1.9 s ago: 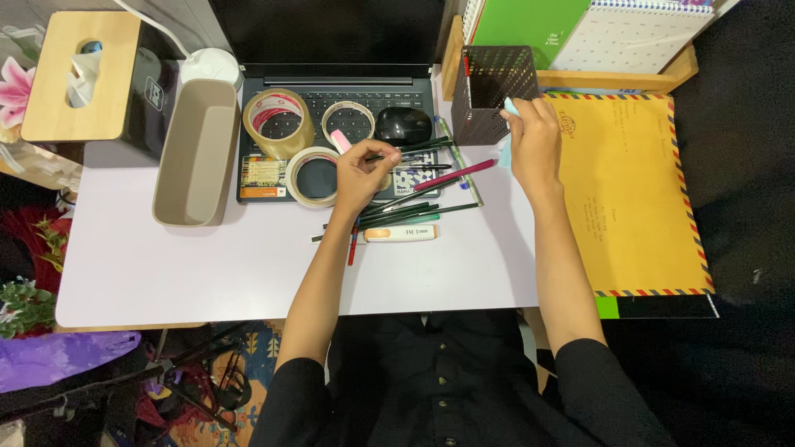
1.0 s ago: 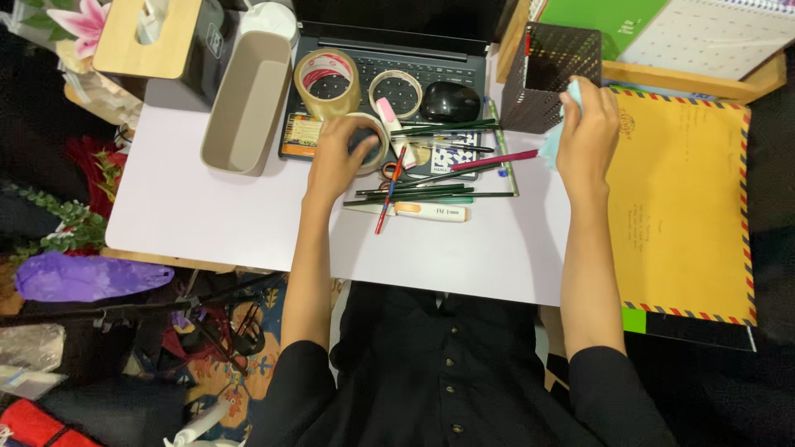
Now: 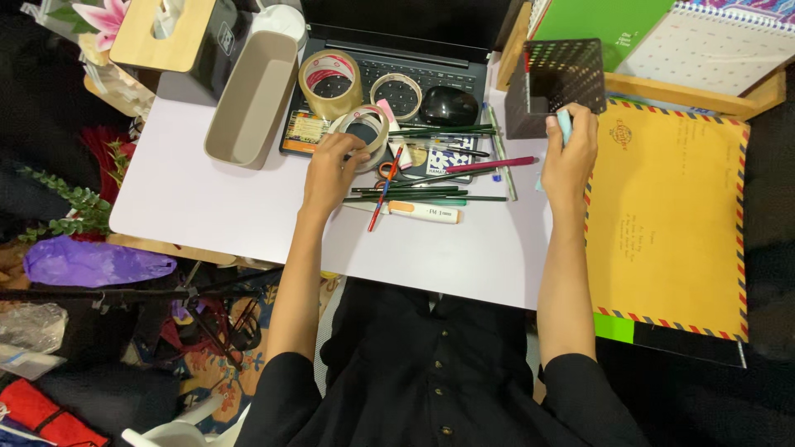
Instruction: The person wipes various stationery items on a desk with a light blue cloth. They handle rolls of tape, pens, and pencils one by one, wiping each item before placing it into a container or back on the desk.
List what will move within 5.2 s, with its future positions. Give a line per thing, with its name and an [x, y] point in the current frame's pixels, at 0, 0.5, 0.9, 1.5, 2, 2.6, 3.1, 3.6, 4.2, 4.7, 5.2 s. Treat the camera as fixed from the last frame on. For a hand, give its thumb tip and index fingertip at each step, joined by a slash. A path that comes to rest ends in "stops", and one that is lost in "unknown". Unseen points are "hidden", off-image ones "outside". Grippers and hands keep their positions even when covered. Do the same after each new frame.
light blue cloth: [563, 127] [558, 111] [534, 120] [451, 106] [454, 152] [469, 143] [464, 153] [461, 158] [464, 154] [468, 146] [455, 155]
narrow cream masking tape roll: [363, 132] [368, 132] [377, 123] [431, 109] [445, 112] [451, 141] [451, 137] [451, 135] [457, 136] [453, 117] [442, 95]
left hand: [367, 157]/[361, 147] [372, 157]/[368, 148] [382, 152]/[375, 142] [415, 126]/[422, 108] [416, 127]/[423, 118] [426, 141]/[434, 132] [435, 165]/[440, 155] [432, 157]/[437, 136] [437, 161]/[442, 152] [435, 150]/[438, 141] [430, 132]/[432, 121]
right hand: [552, 118]/[561, 111] [549, 102]/[561, 99] [531, 126]/[554, 113] [454, 122]/[451, 98] [464, 124]/[463, 111] [475, 133]/[474, 115] [473, 126]/[472, 115] [470, 128]/[468, 120] [476, 127]/[475, 118] [479, 131]/[479, 118] [461, 136]/[461, 128]

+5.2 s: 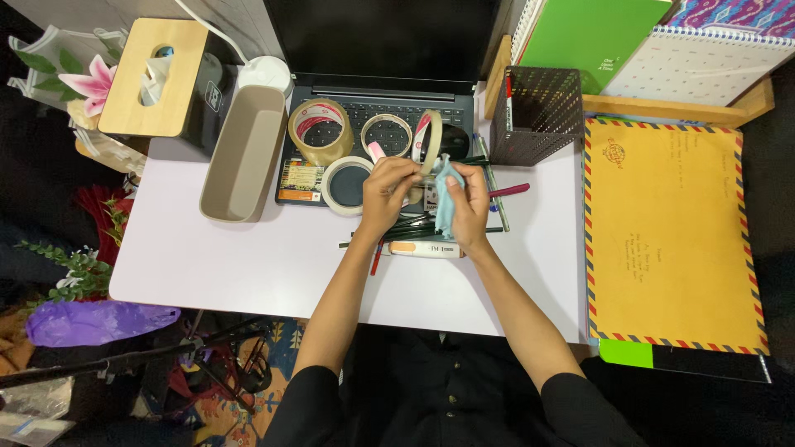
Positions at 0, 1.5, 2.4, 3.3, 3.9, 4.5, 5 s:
light blue cloth: [446, 196] [473, 181] [442, 199] [450, 191] stops
narrow cream masking tape roll: [427, 142] [454, 175] [317, 130] [246, 136] stops
left hand: [419, 178]/[419, 168] [432, 201]/[440, 191] [326, 159]/[319, 147] [245, 129]/[230, 124] [234, 169]/[219, 151] [235, 183]/[224, 170] [236, 174]/[224, 157]
right hand: [450, 178]/[449, 169] [486, 167]/[481, 153] [444, 180]/[437, 173] [454, 173]/[445, 168] stops

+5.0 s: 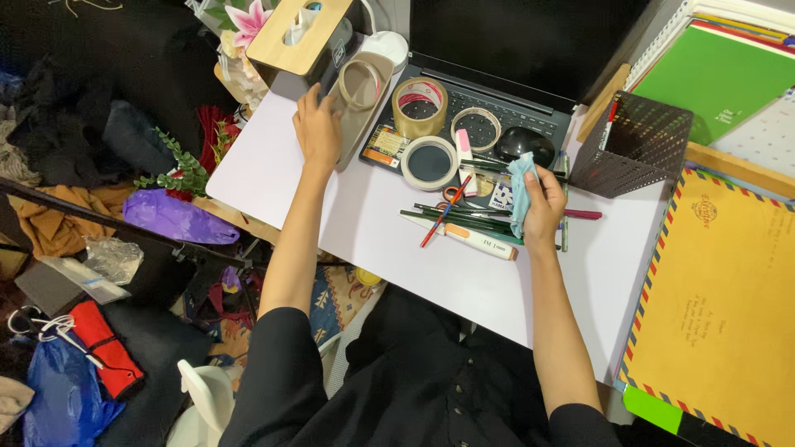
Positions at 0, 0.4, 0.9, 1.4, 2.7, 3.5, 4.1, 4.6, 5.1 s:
light blue cloth: [519, 190] [523, 187] [513, 178] [517, 176] [516, 208] [526, 174] [527, 177] [518, 192] [540, 190]
wide brown packing tape roll: [420, 107] [419, 106] [506, 159] [483, 172] [515, 143] [503, 137] [498, 137] [507, 144] [508, 167]
left hand: [338, 115]/[334, 96] [424, 131]/[421, 121] [489, 175]/[495, 163] [481, 185]/[483, 177] [493, 181]/[502, 170] [500, 173]/[494, 165] [499, 168]/[495, 165] [476, 163]/[488, 156] [472, 169]/[493, 160]
right hand: [530, 174]/[525, 165] [533, 175]/[532, 164] [510, 191]/[502, 175] [520, 187]/[517, 169] [523, 185]/[518, 178] [511, 181]/[525, 162] [511, 187]/[513, 171] [532, 183]/[544, 167] [554, 179]/[562, 161]

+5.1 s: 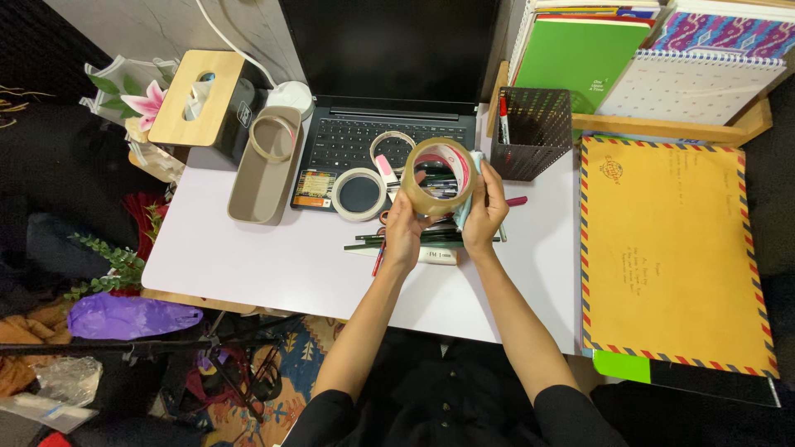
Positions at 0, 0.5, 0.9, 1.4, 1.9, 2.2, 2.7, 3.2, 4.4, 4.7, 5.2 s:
light blue cloth: [470, 192] [462, 190] [459, 211] [453, 232] [441, 219] stops
wide brown packing tape roll: [439, 178] [432, 188] [435, 205] [432, 199] [364, 180] [255, 152] [259, 144] [263, 145] [242, 181] [256, 194] [256, 194]
left hand: [401, 193]/[419, 177] [410, 202]/[414, 188] [407, 211]/[419, 198] [409, 214]/[411, 192] [374, 191]/[352, 161] [273, 153]/[244, 146] [258, 137]/[243, 138] [272, 137]/[242, 136] [255, 160]/[220, 158] [284, 154]/[254, 134] [261, 132]/[252, 128]
right hand: [479, 179]/[480, 160] [470, 182]/[468, 165] [470, 180]/[456, 173] [470, 186]/[444, 178] [448, 198]/[437, 200] [448, 192]/[438, 196] [449, 189]/[438, 193] [449, 192]/[437, 192] [442, 193]/[431, 193] stops

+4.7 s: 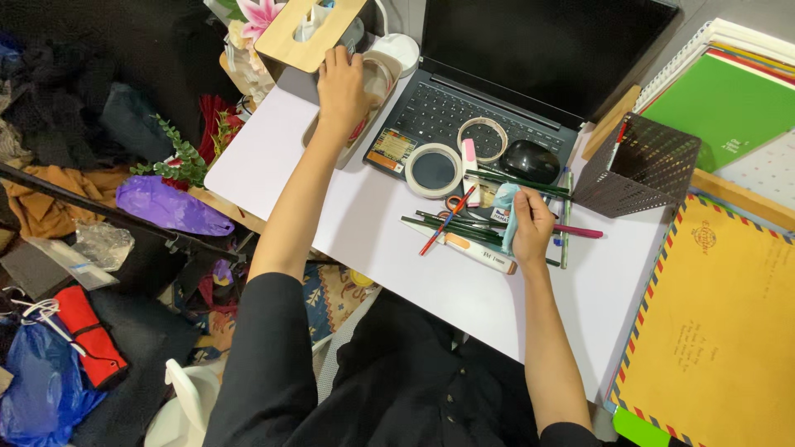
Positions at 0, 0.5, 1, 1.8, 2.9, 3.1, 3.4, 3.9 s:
narrow cream masking tape roll: [375, 79] [370, 76] [308, 60] [340, 108] hidden hidden hidden hidden
wide brown packing tape roll: [355, 127] [355, 127] [355, 127] [373, 78] stops
left hand: [378, 97]/[359, 66] [361, 68]/[354, 60] [320, 72]/[315, 53] [341, 88]/[343, 77] [366, 83]/[343, 80] [367, 82]/[345, 79] [362, 78]/[346, 87] [365, 74]/[345, 82]

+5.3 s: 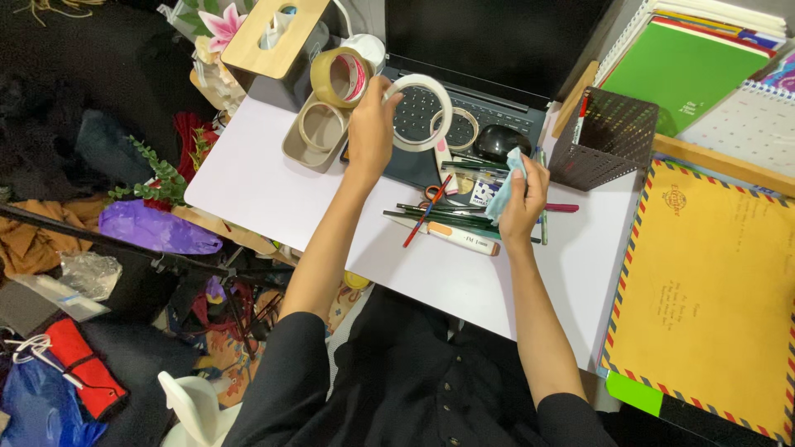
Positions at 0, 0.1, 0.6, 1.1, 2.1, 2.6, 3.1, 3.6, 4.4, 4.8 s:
light blue cloth: [507, 184] [507, 180] [512, 162] [510, 165] [491, 192] [512, 189] [509, 189] [514, 194] [494, 200] [513, 195]
narrow white tape roll: [416, 113] [451, 115] [500, 161] [502, 150] [496, 142] [505, 144] [508, 141] [509, 146] [496, 139] [507, 148]
left hand: [398, 95]/[386, 87] [432, 104]/[423, 86] [494, 159]/[496, 144] [483, 161]/[495, 147] [469, 160]/[460, 154] [472, 156]/[480, 144] [477, 154]/[483, 147] [472, 152]/[480, 142] [484, 165]/[482, 155] [477, 163]/[480, 156]
right hand: [519, 170]/[519, 154] [518, 172]/[523, 150] [509, 171]/[512, 148] [512, 169]/[513, 150] [509, 162]/[504, 146] [533, 161]/[523, 152] [534, 159]/[525, 147] [542, 166]/[525, 162] [517, 166]/[505, 162] [544, 165]/[528, 158]

